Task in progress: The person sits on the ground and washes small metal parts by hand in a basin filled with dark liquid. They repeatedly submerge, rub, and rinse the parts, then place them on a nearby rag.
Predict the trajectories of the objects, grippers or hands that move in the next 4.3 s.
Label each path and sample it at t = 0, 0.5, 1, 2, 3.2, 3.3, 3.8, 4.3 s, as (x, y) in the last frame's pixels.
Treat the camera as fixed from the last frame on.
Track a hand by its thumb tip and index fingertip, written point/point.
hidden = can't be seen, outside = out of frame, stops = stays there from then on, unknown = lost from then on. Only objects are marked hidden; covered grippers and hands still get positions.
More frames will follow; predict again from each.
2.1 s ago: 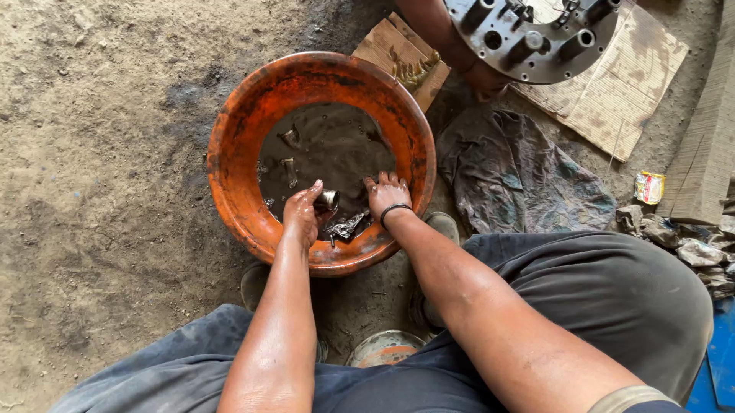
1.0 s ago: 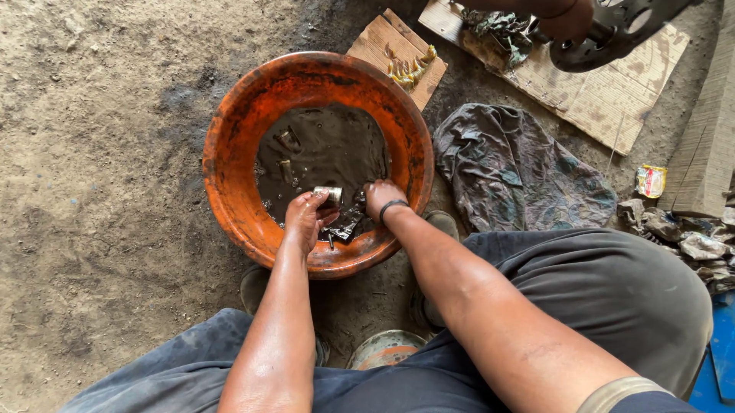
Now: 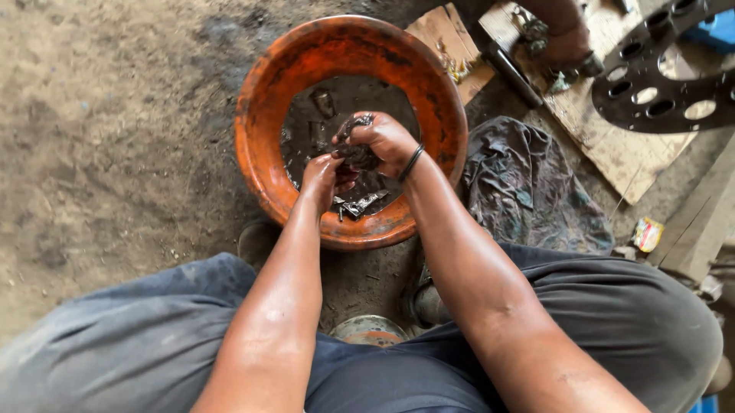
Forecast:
steel cylindrical bushing: (343, 169) (348, 170) (353, 171) (374, 138) (521, 152) (521, 152) hidden hidden
steel cylindrical bushing: (317, 134) (317, 134) (317, 134) hidden hidden hidden (314, 145) (336, 159)
small dark soaked scrubbing cloth: (356, 143) (342, 144) (393, 148) hidden hidden hidden (405, 154) (368, 178)
left hand: (341, 156)/(349, 158) (372, 174)/(360, 161) (371, 177)/(352, 154) (356, 131)/(341, 128) (317, 148)/(297, 109) (317, 152)/(303, 107) (320, 150)/(303, 138) (333, 149)/(337, 155)
right hand: (348, 139)/(343, 133) (330, 139)/(324, 134) (391, 135)/(390, 132) (365, 150)/(382, 121) (390, 147)/(397, 140) (370, 177)/(372, 158) (399, 170)/(395, 156) (378, 183)/(378, 171)

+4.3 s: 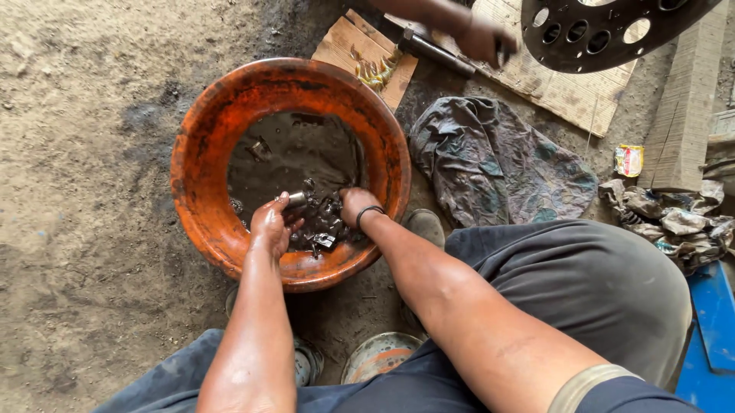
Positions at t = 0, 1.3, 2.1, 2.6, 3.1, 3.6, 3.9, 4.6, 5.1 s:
steel cylindrical bushing: (294, 201) (276, 214) (264, 213) (276, 220) (266, 205) (259, 193) (264, 192) (265, 192) (243, 185)
small dark soaked scrubbing cloth: (334, 206) (288, 196) (266, 224) (281, 231) (278, 220) (279, 199) (282, 209) (280, 213) (274, 207)
left hand: (284, 195)/(291, 198) (279, 193)/(286, 192) (252, 185)/(267, 192) (277, 197)/(274, 201) (269, 183)/(264, 187) (252, 177)/(262, 169) (279, 175)/(272, 177) (279, 177)/(267, 179) (236, 178)/(245, 162)
right hand: (345, 208)/(343, 196) (282, 192)/(290, 188) (278, 246)/(263, 206) (289, 254)/(291, 230) (272, 220)/(269, 219) (274, 216)/(273, 212) (281, 224)/(286, 213) (290, 226)/(291, 216) (271, 211)/(268, 200)

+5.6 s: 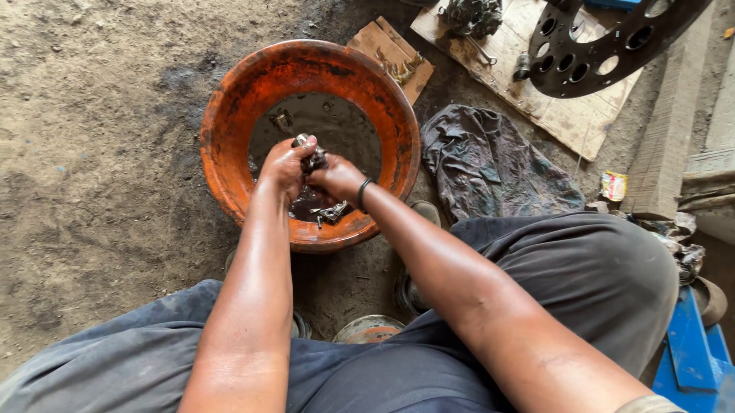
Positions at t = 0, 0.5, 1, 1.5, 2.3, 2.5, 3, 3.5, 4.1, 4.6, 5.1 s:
steel cylindrical bushing: (304, 146) (281, 141) (289, 151) (296, 154) (305, 155) (306, 150) (293, 178) (306, 182) (303, 178) (320, 166) (338, 152)
small dark soaked scrubbing cloth: (316, 162) (322, 148) (373, 152) (364, 158) (314, 165) (316, 168) (339, 177) (363, 160) (349, 185) (291, 158) (342, 157)
left hand: (313, 137)/(315, 143) (257, 127)/(271, 124) (268, 138)/(288, 147) (278, 146)/(296, 151) (288, 140)/(302, 150) (294, 144)/(305, 147) (293, 166)/(290, 171) (306, 173)/(304, 175) (290, 162)/(299, 172) (292, 163)/(314, 160) (338, 145)/(341, 148)
right hand: (310, 177)/(310, 172) (326, 160)/(323, 164) (370, 177)/(361, 155) (364, 176)/(359, 160) (310, 170)/(310, 150) (308, 158)/(306, 156) (342, 178)/(346, 177) (361, 178)/(352, 158) (357, 181)/(352, 173) (282, 169)/(295, 150) (346, 134)/(343, 135)

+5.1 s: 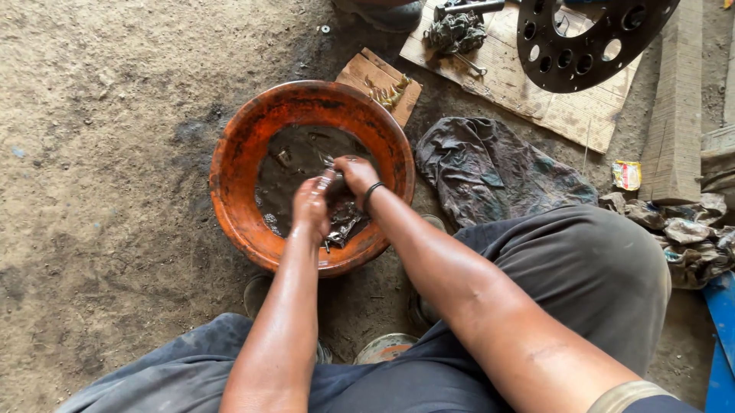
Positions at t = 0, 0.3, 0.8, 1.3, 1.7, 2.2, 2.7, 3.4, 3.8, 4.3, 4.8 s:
steel cylindrical bushing: (328, 181) (323, 190) (314, 205) (312, 208) (310, 210) (313, 206) (428, 130) hidden hidden hidden hidden
small dark soaked scrubbing cloth: (336, 184) (306, 180) (319, 178) (292, 166) (315, 176) (337, 189) (356, 199) hidden hidden hidden hidden
left hand: (327, 175)/(331, 177) (291, 173)/(301, 177) (313, 193)/(313, 189) (315, 197)/(320, 195) (318, 198)/(322, 200) (303, 196)/(313, 205) (306, 204)/(307, 211) (308, 218)/(301, 220) (331, 233)/(320, 218) (311, 225)/(296, 212) (291, 204)/(295, 206)
right hand: (336, 162)/(334, 163) (297, 181)/(312, 173) (314, 173)/(313, 167) (276, 165)/(280, 179) (303, 158)/(310, 167) (319, 218)/(315, 192) (424, 129)/(432, 135) (313, 180)/(320, 166) (282, 172)/(263, 142) (301, 186)/(294, 172) (300, 217)/(294, 213)

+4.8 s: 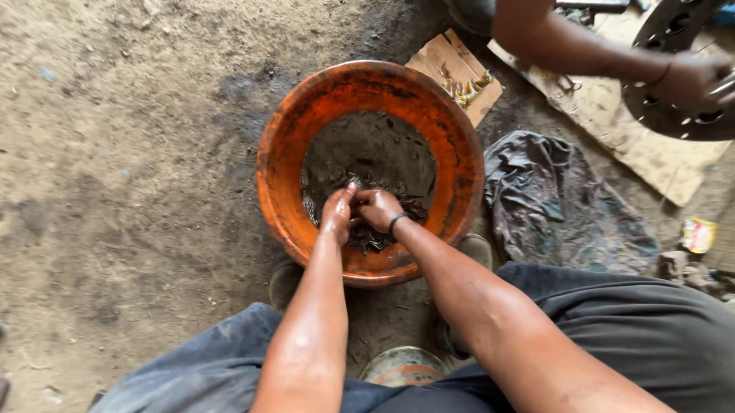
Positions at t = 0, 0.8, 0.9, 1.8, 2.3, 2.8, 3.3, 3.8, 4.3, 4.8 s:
steel cylindrical bushing: hidden (352, 207) (353, 207) hidden hidden (377, 178) (382, 182) (367, 177) (376, 170) (382, 172)
small dark soaked scrubbing cloth: hidden (426, 186) (430, 186) (411, 174) (390, 182) (394, 175) (394, 178) (385, 168) (390, 166) (393, 160)
left hand: (351, 189)/(353, 191) (341, 191)/(354, 195) (341, 190)/(358, 196) (385, 179)/(394, 175) (367, 172)/(377, 173) (363, 174)/(375, 185) (367, 177)/(378, 183) (349, 165)/(360, 167) (356, 162)/(368, 164) (367, 168)/(377, 173)
right hand: (360, 206)/(353, 200) (430, 194)/(427, 182) (423, 204)/(420, 193) (401, 171)/(407, 175) (370, 184)/(385, 186) (387, 174)/(383, 176) (389, 174)/(384, 182) (380, 163)/(376, 164) (384, 156)/(382, 155) (389, 153)/(388, 151)

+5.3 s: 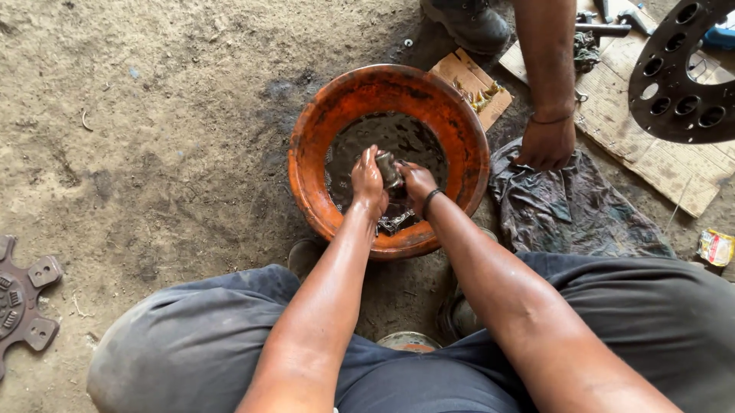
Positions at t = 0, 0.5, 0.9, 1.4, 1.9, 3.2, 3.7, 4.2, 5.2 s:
steel cylindrical bushing: (388, 170) (378, 172) (384, 172) (364, 171) (382, 163) (381, 169) (373, 172) (385, 174) (407, 178)
small dark soaked scrubbing cloth: (399, 184) (429, 186) (437, 175) (371, 168) (393, 159) (431, 173) (435, 173) (427, 168) (410, 158)
left hand: (370, 146)/(384, 154) (375, 148)/(384, 160) (371, 156)/(381, 157) (357, 159)/(364, 158) (371, 145)/(377, 143) (371, 156)/(374, 153) (360, 145)/(378, 153) (363, 154)/(377, 161) (386, 142)/(403, 162)
right hand: (399, 166)/(394, 167) (423, 219)/(423, 203) (430, 196)/(429, 185) (370, 177)/(379, 167) (398, 155)/(406, 152) (437, 184)/(435, 174) (425, 198)/(423, 188) (363, 163)/(371, 168) (415, 153)/(411, 154)

